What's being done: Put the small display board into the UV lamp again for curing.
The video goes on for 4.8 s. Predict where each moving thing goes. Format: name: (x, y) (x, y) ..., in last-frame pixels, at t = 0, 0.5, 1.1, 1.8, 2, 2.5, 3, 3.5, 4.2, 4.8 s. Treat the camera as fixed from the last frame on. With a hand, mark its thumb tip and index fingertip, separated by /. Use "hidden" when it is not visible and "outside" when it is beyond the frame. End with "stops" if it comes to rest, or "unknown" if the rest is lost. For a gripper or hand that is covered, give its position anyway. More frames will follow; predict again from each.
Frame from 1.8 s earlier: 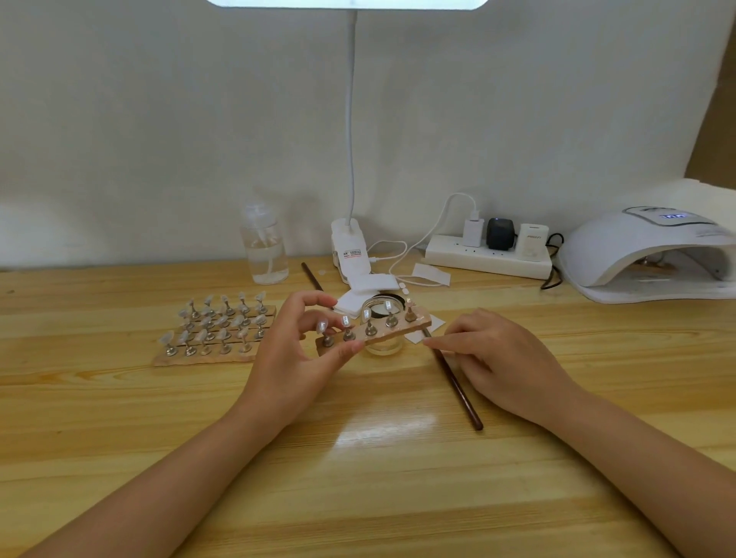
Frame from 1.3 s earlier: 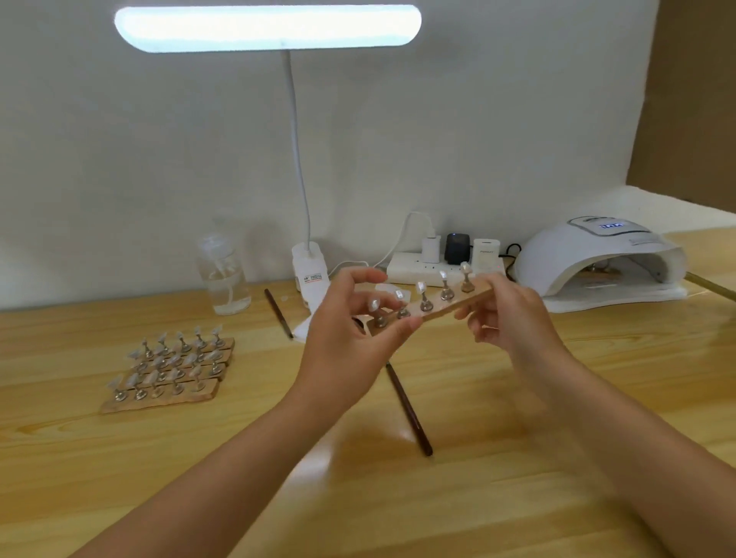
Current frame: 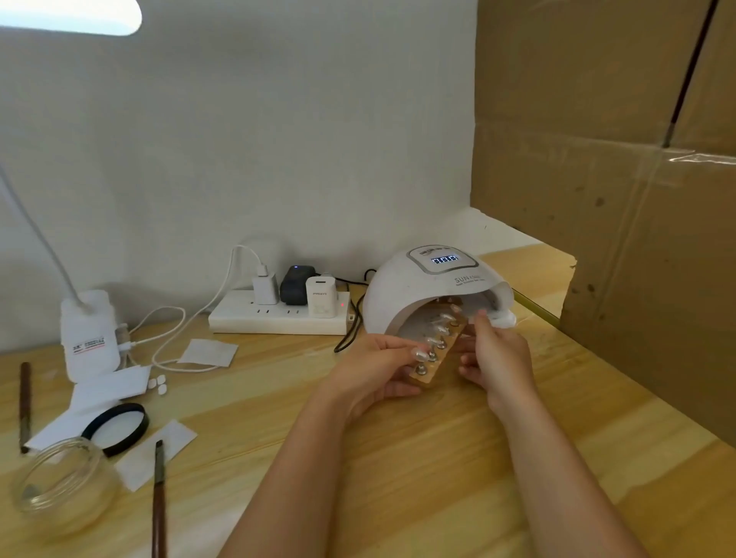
wooden nail display board: (435, 350) (432, 347) (433, 346) (443, 334) (453, 326) (462, 323) (468, 317) (458, 313) stops
wooden nail display board: (450, 307) (459, 308) (475, 314) (490, 316) (480, 310) stops
left hand: (433, 351)/(440, 353) (422, 351)/(433, 352) (427, 350)/(437, 352) (434, 336)/(450, 347) (443, 328)/(449, 332) (452, 330)/(455, 334) (424, 343)/(440, 352) (376, 337)/(398, 352) (359, 330)/(383, 344) unknown
right hand: (474, 310)/(457, 327) (463, 303)/(470, 301) (476, 319)/(486, 320) (483, 320)/(498, 334) (492, 328)/(501, 339) (453, 337)/(468, 348) (467, 319)/(482, 338) (464, 263)/(453, 267) (439, 249)/(435, 254) (345, 247)/(311, 273)

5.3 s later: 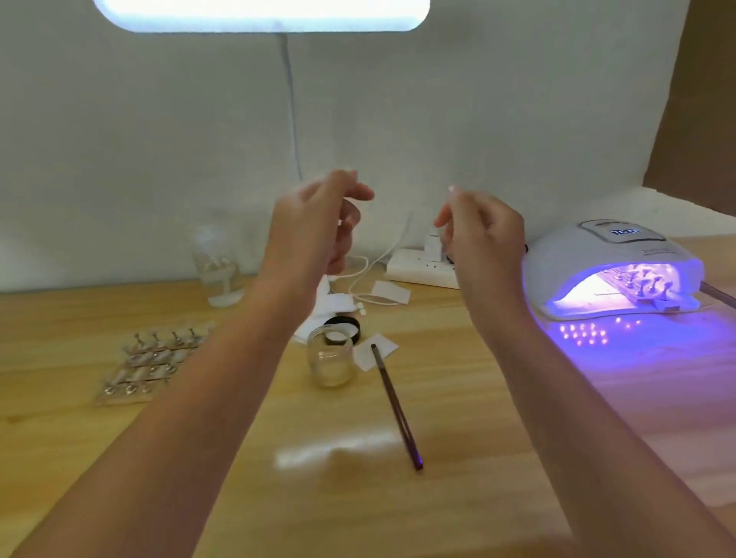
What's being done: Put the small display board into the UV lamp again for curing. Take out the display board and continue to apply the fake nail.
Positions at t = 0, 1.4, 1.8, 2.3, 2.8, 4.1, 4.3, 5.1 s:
wooden nail display board: (136, 394) (215, 409) (321, 413) (343, 403) (340, 404) (332, 409) (330, 409) (316, 417)
brown-handled nail brush: (397, 406) (400, 406) (401, 398) (461, 230) (371, 291) (400, 282) (401, 282) (407, 334)
fake nail on metal stand: hidden (154, 414) (266, 406) (293, 390) stops
left hand: (352, 176)/(375, 197) (158, 444)/(159, 421) (276, 428)/(273, 407) (305, 397)/(303, 386) (303, 394)/(299, 394) (301, 397)/(297, 401) (302, 396)/(297, 400) (297, 398)/(291, 397)
right hand: (448, 187)/(441, 231) (363, 377)/(386, 374) (377, 357)/(381, 356) (413, 235)/(412, 236) (329, 274)/(353, 307) (368, 256)/(380, 289) (369, 254)/(380, 286) (380, 291)/(356, 318)

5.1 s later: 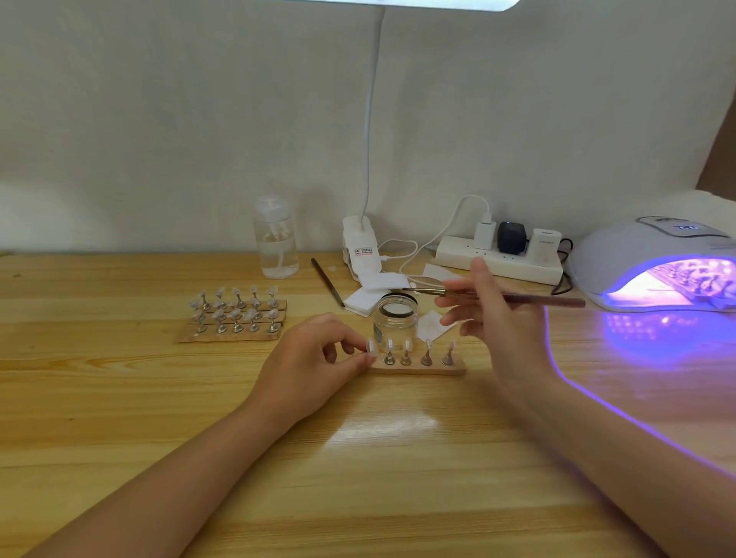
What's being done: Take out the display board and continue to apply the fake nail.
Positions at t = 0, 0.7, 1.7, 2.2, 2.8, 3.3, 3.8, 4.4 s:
wooden nail display board: (415, 366) (398, 374) stops
brown-handled nail brush: (497, 297) (464, 374) (470, 377) (463, 377) (460, 370) (464, 365) (470, 372) (466, 371)
left hand: (373, 358)/(375, 353) (374, 355)/(382, 344) (371, 356)/(381, 342) (366, 354)/(378, 342) (366, 354)/(378, 340) (368, 355)/(381, 340) stops
right hand: (473, 254)/(444, 280) (399, 328)/(393, 348) (414, 327)/(397, 360) (405, 331)/(391, 360) (400, 328)/(389, 352) (411, 314)/(397, 346) (411, 324)/(399, 363) (411, 325)/(396, 365)

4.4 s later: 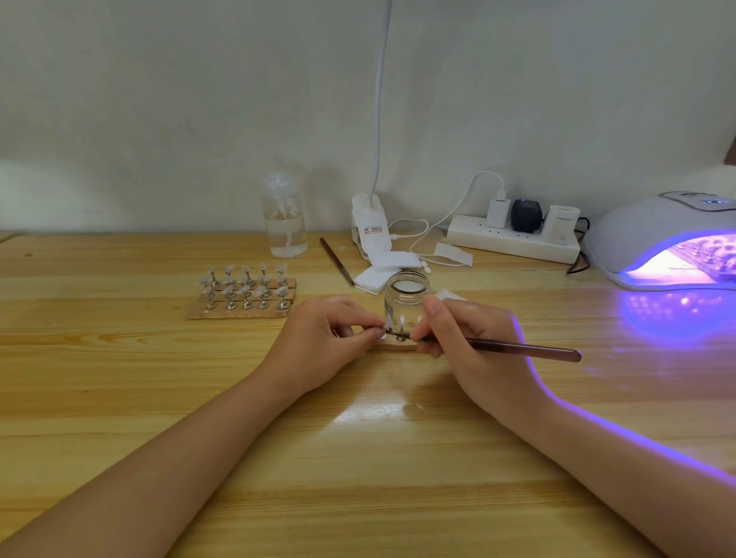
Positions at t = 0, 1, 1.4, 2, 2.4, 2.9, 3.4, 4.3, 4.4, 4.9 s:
brown-handled nail brush: (483, 344) (496, 339) (486, 337) (485, 330) (483, 338) (485, 329) (493, 329) (485, 330) (486, 331) (491, 334)
fake nail on metal stand: (385, 327) (387, 324) (387, 322) (386, 319) (380, 315) stops
right hand: (426, 298)/(409, 339) (441, 284)/(419, 327) (435, 292)/(412, 321) (438, 283)/(413, 312) (428, 289)/(407, 328) (443, 282)/(412, 312) (451, 278)/(415, 313) (443, 282)/(414, 313) stops

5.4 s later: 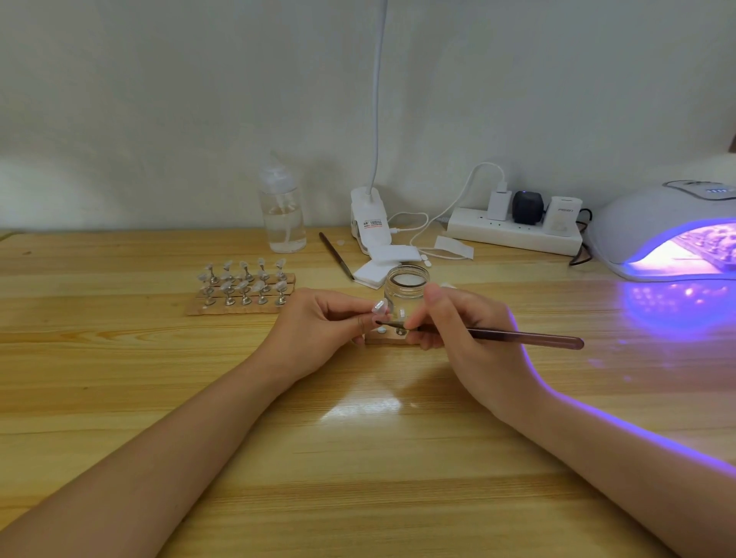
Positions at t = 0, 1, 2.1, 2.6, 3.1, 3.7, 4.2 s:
brown-handled nail brush: (481, 334) (496, 327) (480, 338) (481, 331) (486, 332) (492, 335) (483, 335)
right hand: (422, 280)/(404, 327) (440, 271)/(416, 310) (420, 285)/(401, 330) (429, 281)/(406, 319) (425, 272)/(411, 316) (433, 282)/(414, 326) (423, 285)/(407, 330)

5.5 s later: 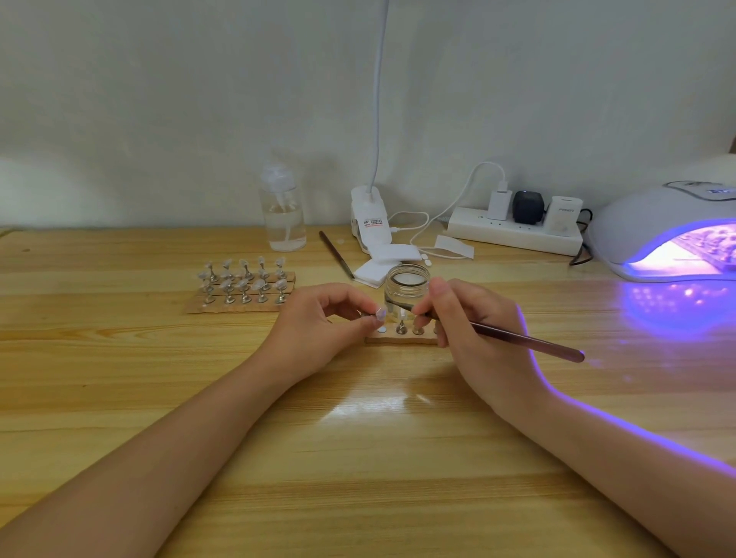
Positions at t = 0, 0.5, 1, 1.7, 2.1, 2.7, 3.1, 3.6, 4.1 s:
brown-handled nail brush: (485, 329) (487, 337) (476, 339) (472, 338) (475, 333) (485, 331) (479, 334) (481, 326) (489, 323)
right hand: (429, 277)/(410, 315) (425, 291)/(406, 333) (413, 293)/(398, 333) (404, 287)/(394, 328) (414, 277)/(401, 317) (425, 279)/(411, 324) (424, 288)/(407, 335) (432, 277)/(408, 314) (442, 270)/(416, 312)

